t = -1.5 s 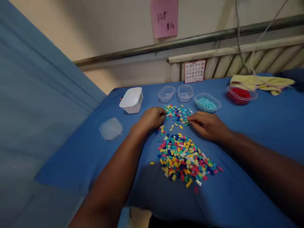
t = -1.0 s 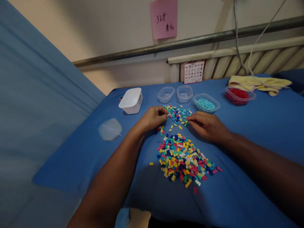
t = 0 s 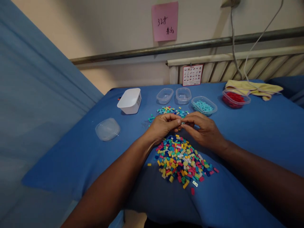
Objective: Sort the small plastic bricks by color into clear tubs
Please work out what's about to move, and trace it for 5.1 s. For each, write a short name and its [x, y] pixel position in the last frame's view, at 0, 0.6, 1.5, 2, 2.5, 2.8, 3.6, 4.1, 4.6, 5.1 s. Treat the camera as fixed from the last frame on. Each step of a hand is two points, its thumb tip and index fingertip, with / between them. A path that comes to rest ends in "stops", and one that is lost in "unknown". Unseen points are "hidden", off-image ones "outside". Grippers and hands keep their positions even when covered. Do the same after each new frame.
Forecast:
small cluster of mixed-color bricks: [170, 112] [170, 112] [177, 118] [178, 117] [176, 116] [176, 117] [173, 114] stops
light blue brick: [183, 123] [207, 104] hidden hidden hidden hidden hidden hidden hidden hidden
left hand: [185, 121]/[181, 121] [149, 109]/[150, 107] [160, 107]/[164, 112] [163, 112]/[166, 116] [160, 110]/[164, 112] [161, 110]/[165, 113] [175, 117]/[178, 124] [161, 107]/[170, 113] [170, 118]/[170, 122] [160, 116]/[162, 114]
right hand: [184, 126]/[180, 123] [206, 107]/[205, 102] [200, 116]/[195, 112] [198, 116]/[191, 112] [194, 121]/[187, 113] [194, 119]/[188, 112] [185, 123]/[178, 118] [187, 120]/[183, 117] [188, 119]/[185, 117] [184, 130]/[175, 125]

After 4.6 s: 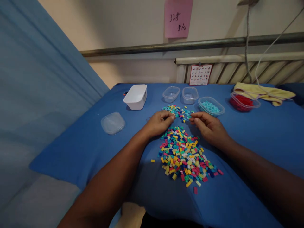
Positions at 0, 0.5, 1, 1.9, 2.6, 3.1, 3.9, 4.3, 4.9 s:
left hand: [175, 116]/[175, 120] [165, 113]/[167, 111] [168, 116]/[169, 117] [167, 118]/[169, 120] [163, 116]/[165, 117] [162, 115]/[164, 114] [172, 121]/[178, 121] [167, 114]/[171, 112] [178, 118]/[181, 117]
right hand: [194, 118]/[190, 116] [189, 129]/[179, 123] [196, 120]/[190, 114] [189, 123]/[185, 119] [190, 125]/[185, 124] [194, 122]/[189, 122] [197, 117]/[190, 112] [196, 118]/[189, 114] [194, 120]/[189, 114]

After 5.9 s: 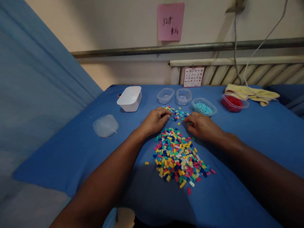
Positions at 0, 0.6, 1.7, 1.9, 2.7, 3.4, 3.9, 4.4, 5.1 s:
light blue brick: hidden [178, 121] [203, 99] hidden hidden hidden hidden hidden hidden
left hand: [170, 117]/[173, 117] [180, 122]/[181, 118] [180, 118]/[179, 116] [181, 117]/[178, 114] [158, 110]/[161, 108] [159, 112]/[162, 109] [160, 113]/[163, 111] stops
right hand: [188, 125]/[182, 123] [178, 124]/[178, 120] [204, 101]/[199, 100] [179, 124]/[175, 120] [186, 118]/[180, 113] [184, 119]/[180, 115] [182, 119]/[178, 115] [181, 120]/[178, 117] [184, 120]/[180, 120]

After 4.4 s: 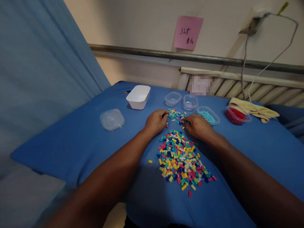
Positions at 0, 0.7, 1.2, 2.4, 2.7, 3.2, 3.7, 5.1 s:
right hand: [186, 124]/[182, 120] [188, 124]/[184, 124] [208, 112]/[204, 110] [186, 128]/[182, 119] [184, 125]/[179, 117] [190, 129]/[183, 120] [186, 123]/[182, 121] [201, 113]/[199, 111]

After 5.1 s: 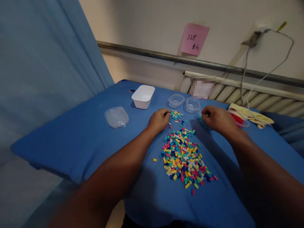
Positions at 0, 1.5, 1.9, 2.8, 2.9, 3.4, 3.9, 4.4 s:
left hand: [168, 114]/[172, 113] [176, 124]/[182, 125] [165, 113]/[168, 112] [159, 118]/[165, 113] [163, 120]/[168, 116] [164, 121]/[168, 120] [163, 121]/[167, 122] [200, 112]/[201, 112]
right hand: [203, 115]/[201, 114] [198, 132]/[189, 129] [199, 129]/[193, 129] [197, 131]/[192, 130] stops

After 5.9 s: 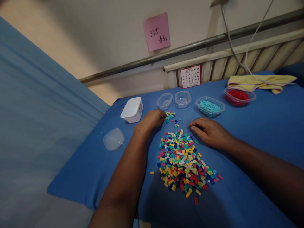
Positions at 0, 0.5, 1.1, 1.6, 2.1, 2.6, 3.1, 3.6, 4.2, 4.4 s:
left hand: [163, 119]/[167, 119] [173, 112]/[172, 112] [191, 97]/[194, 97] [165, 120]/[174, 112] [156, 131]/[164, 122] [158, 125]/[161, 122] [159, 127]/[163, 126] [163, 129]/[166, 127] [162, 129]/[164, 129] [162, 129]/[166, 126]

